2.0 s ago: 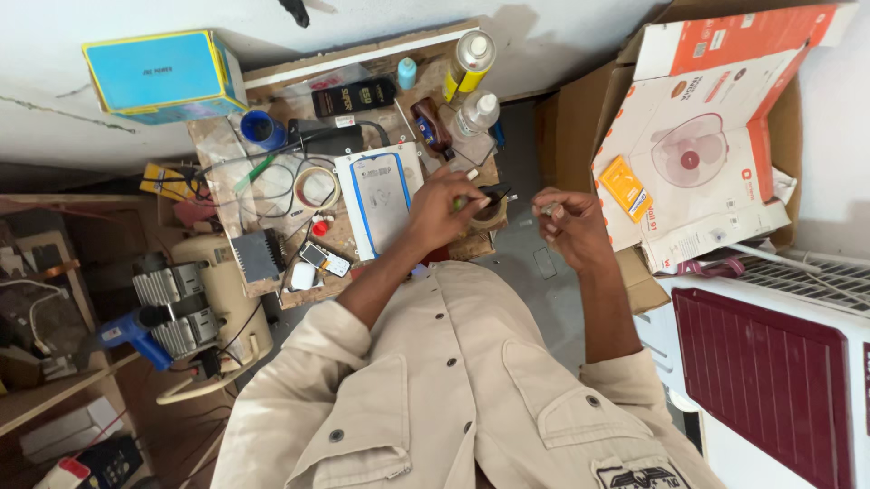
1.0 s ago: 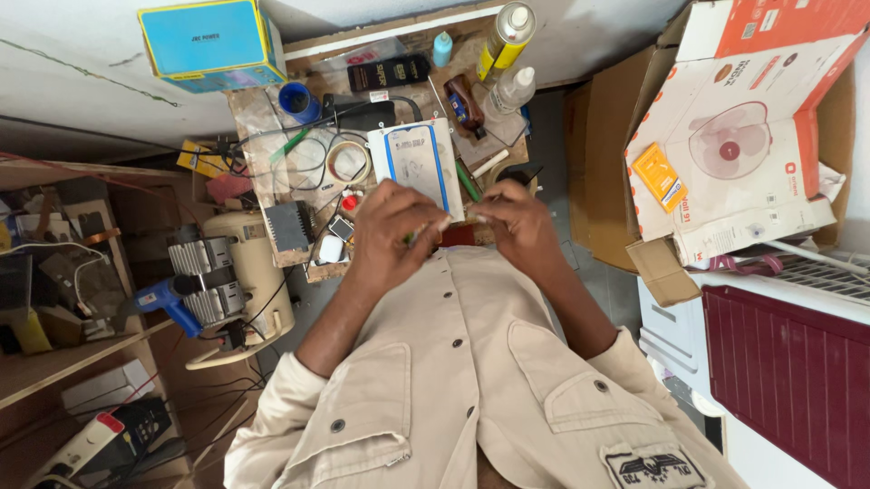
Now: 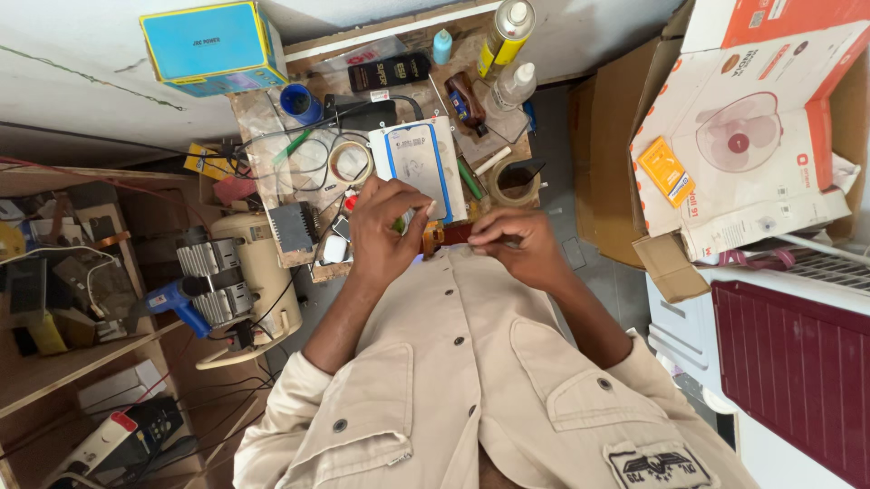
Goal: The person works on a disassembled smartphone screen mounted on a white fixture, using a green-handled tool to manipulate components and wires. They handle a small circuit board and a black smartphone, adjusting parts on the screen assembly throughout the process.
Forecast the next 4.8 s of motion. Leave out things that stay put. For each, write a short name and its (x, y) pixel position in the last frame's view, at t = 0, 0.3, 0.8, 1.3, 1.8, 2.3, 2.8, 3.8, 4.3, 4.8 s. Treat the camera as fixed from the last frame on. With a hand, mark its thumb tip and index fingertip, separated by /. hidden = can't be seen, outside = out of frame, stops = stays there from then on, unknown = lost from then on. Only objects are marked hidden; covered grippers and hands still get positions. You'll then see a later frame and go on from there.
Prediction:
small green wire spool: (398, 224) (417, 238) (411, 239) (419, 234) (418, 239) (427, 246) (416, 239) (429, 247) (422, 240) (440, 236)
small crumpled tape wad: (478, 247) (496, 205) (492, 214) (488, 224) (472, 254) (498, 242) (476, 254) (494, 208) (494, 209) (483, 218)
left hand: (429, 209)/(427, 203) (452, 227)/(449, 222) (445, 229)/(450, 224) (446, 223)/(447, 220) (447, 226)/(448, 220) (457, 237)/(457, 231) (449, 229)/(448, 224) (463, 246)/(451, 243) (460, 236)/(455, 224) (478, 238)/(476, 220)
right hand: (476, 248)/(473, 241) (503, 206)/(507, 193) (473, 243)/(466, 229) (498, 230)/(504, 221) (471, 257)/(470, 252) (472, 231)/(476, 226) (481, 258)/(469, 225) (499, 213)/(487, 202) (498, 213)/(486, 202) (489, 224)/(475, 211)

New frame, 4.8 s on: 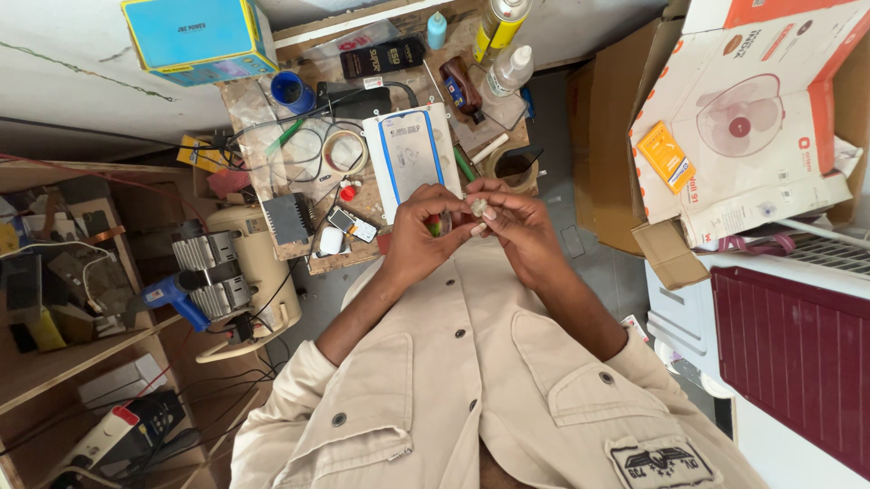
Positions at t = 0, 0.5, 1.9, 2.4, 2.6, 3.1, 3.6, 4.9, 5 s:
small green wire spool: (436, 227) (432, 230) (436, 232) (416, 217) (409, 219) (395, 218) (386, 217) hidden hidden
small crumpled tape wad: (480, 208) (486, 199) (474, 201) (487, 195) (476, 201) (445, 234) (465, 239) hidden hidden
left hand: (475, 228)/(472, 211) (473, 221)/(468, 219) (465, 223)/(461, 219) (450, 210)/(446, 210) (447, 208)/(442, 207) (434, 204)/(430, 205) (420, 214)/(419, 201) (415, 229)/(408, 223) (408, 224)/(398, 218)
right hand: (486, 214)/(472, 201) (491, 204)/(480, 189) (478, 210)/(475, 188) (489, 196)/(484, 179) (481, 205)/(473, 184) (446, 234)/(437, 226) (472, 240)/(454, 238) (418, 245)/(413, 204) (422, 233)/(414, 217)

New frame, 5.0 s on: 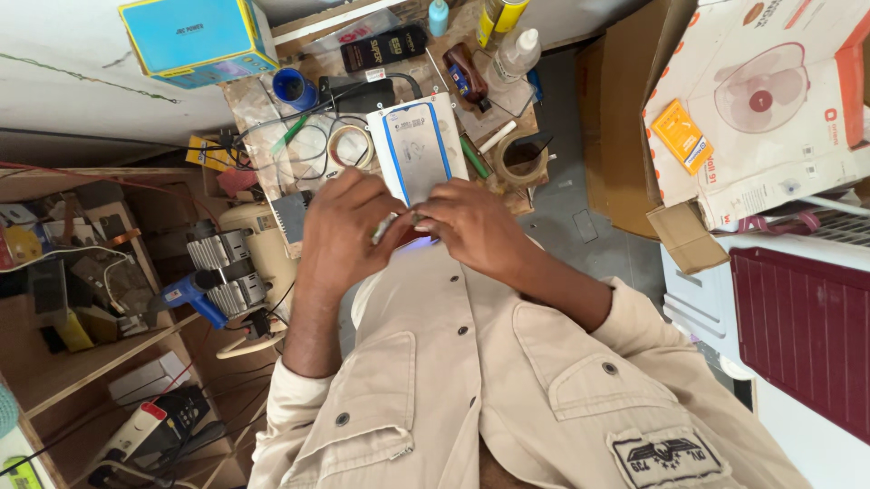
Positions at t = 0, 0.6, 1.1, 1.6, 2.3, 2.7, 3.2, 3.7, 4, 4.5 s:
small green wire spool: hidden (272, 213) (282, 179) (283, 173) (308, 193) (418, 235) (422, 226) (442, 230) (420, 232) (399, 233)
small crumpled tape wad: hidden hidden (465, 221) (461, 221) (464, 215) (465, 189) (468, 191) (464, 191) (471, 194) (462, 198)
left hand: (409, 219)/(399, 214) (312, 183)/(307, 181) (317, 157)/(310, 155) (316, 151)/(308, 151) (341, 180)/(337, 177) (456, 233)/(453, 226) (465, 220)/(463, 214) (467, 219)/(466, 211) (457, 223)/(454, 220) (443, 228)/(440, 227)
right hand: (424, 227)/(416, 212) (461, 228)/(442, 220) (473, 221)/(454, 215) (471, 221)/(454, 219) (473, 216)/(460, 205) (472, 194)/(464, 175) (471, 194)/(464, 174) (470, 195)/(461, 175) (471, 196)/(460, 174) (463, 206)/(452, 167)

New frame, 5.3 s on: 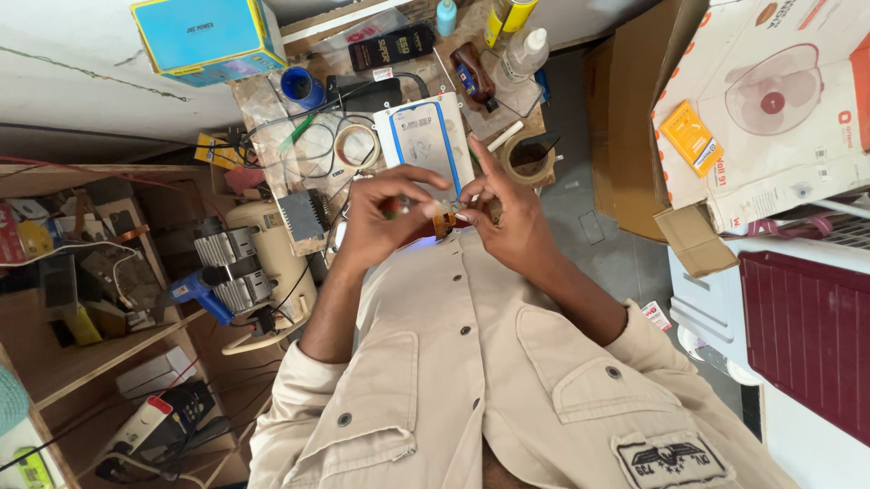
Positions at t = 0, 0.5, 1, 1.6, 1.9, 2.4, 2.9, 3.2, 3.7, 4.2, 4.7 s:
small green wire spool: (398, 208) (376, 233) (342, 243) (301, 255) (325, 254) (300, 233) (310, 211) (370, 228) (389, 230) (405, 242) (420, 252)
small crumpled tape wad: (459, 206) (455, 204) (457, 183) (449, 196) (435, 205) (414, 220) (425, 208) (445, 170) (459, 231) (465, 245) (478, 246)
left hand: (437, 210)/(435, 207) (413, 230)/(408, 234) (208, 240)/(206, 245) (335, 230)/(329, 222) (359, 235)/(355, 220) (341, 211)/(334, 198) (352, 192)/(346, 180) (408, 213)/(409, 203) (434, 228)/(432, 220) (446, 234)/(447, 231) (437, 250)/(439, 242)
right hand: (459, 217)/(475, 135) (457, 207)/(490, 126) (463, 188)/(454, 167) (451, 191)/(439, 176) (390, 249)/(377, 208) (409, 218)/(392, 212) (429, 210)/(417, 196) (455, 170)/(454, 157) (466, 232)/(464, 218) (474, 244)/(474, 234) (452, 258)/(457, 252)

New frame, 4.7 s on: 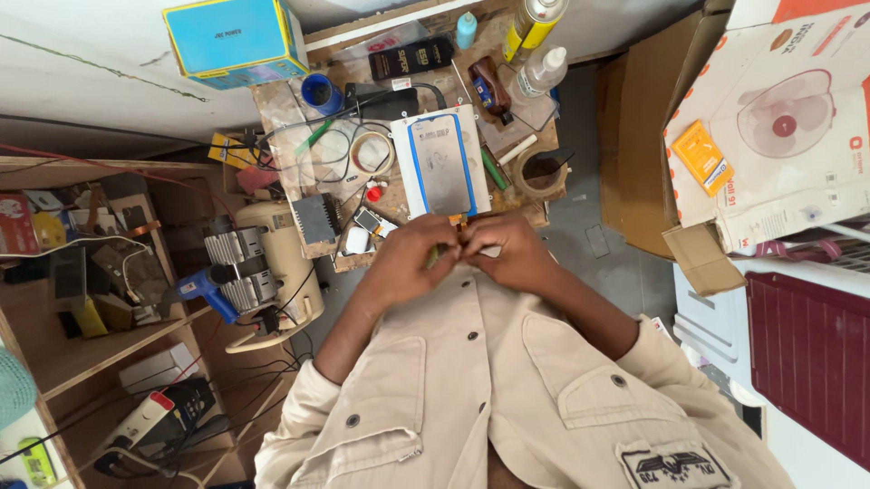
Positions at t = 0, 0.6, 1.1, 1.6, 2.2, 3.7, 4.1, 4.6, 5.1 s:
small green wire spool: (432, 255) (429, 246) (428, 243) (433, 253) (439, 244) (430, 202) (404, 119) (378, 107) (374, 115)
phone screen in blue frame: (442, 166) (442, 166) (442, 166) (442, 166) (442, 166) (442, 166) (442, 166) (442, 166) (430, 149)
left hand: (449, 254)/(451, 246) (459, 259)/(451, 253) (455, 242)/(450, 237) (456, 259)/(456, 245) (453, 251)/(451, 243) (438, 225)/(447, 197) (395, 144)/(421, 118) (380, 125)/(393, 104) (397, 121)/(390, 110)
right hand: (463, 262)/(468, 257) (471, 264)/(474, 257) (470, 250)/(473, 247) (479, 234)/(482, 232) (474, 247)/(480, 243) (551, 212)/(550, 202) (554, 171)/(542, 158) (538, 190)/(536, 175) (531, 199)/(530, 182)

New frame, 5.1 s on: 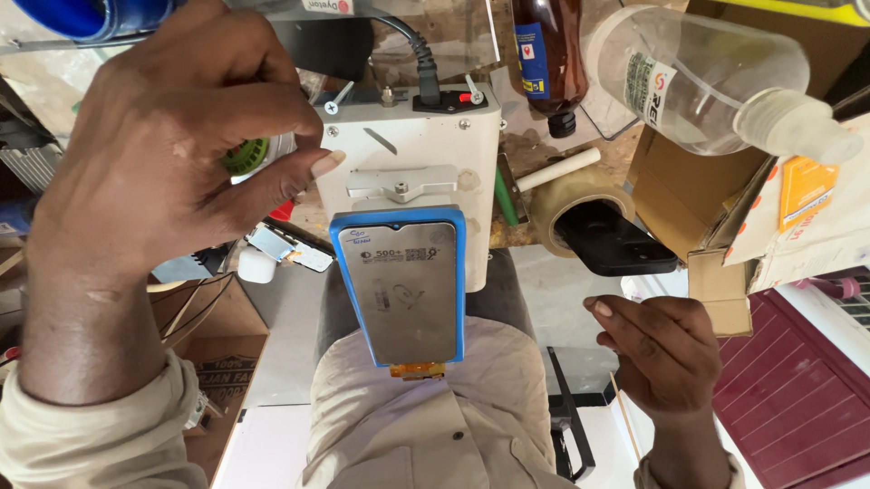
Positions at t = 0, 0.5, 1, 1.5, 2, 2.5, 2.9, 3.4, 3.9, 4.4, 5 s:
small green wire spool: (253, 152) (253, 168) (250, 170) (210, 190) (105, 196) hidden hidden hidden hidden (300, 225) (211, 215)
phone screen in blue frame: (404, 288) (403, 292) (401, 295) (409, 303) (421, 309) (435, 306) (446, 316) (456, 309) (417, 298) (426, 298) (436, 304)
left hand: (325, 165)/(303, 138) (323, 166)/(307, 148) (320, 167)/(305, 147) (282, 182)/(275, 163) (140, 164)/(171, 136) (343, 263)/(415, 221) (297, 246)/(370, 215) (129, 183)/(177, 160) (185, 193)/(229, 165) (306, 246)/(387, 229) (243, 233)/(304, 218)
right hand: (588, 325)/(599, 304) (592, 330)/(602, 308) (588, 327)/(592, 306) (562, 340)/(561, 322) (536, 330)/(522, 303) (624, 416)/(613, 390) (617, 393)/(608, 369) (544, 321)/(537, 292) (535, 391)/(527, 368) (586, 407)/(577, 387) (605, 388)/(605, 366)

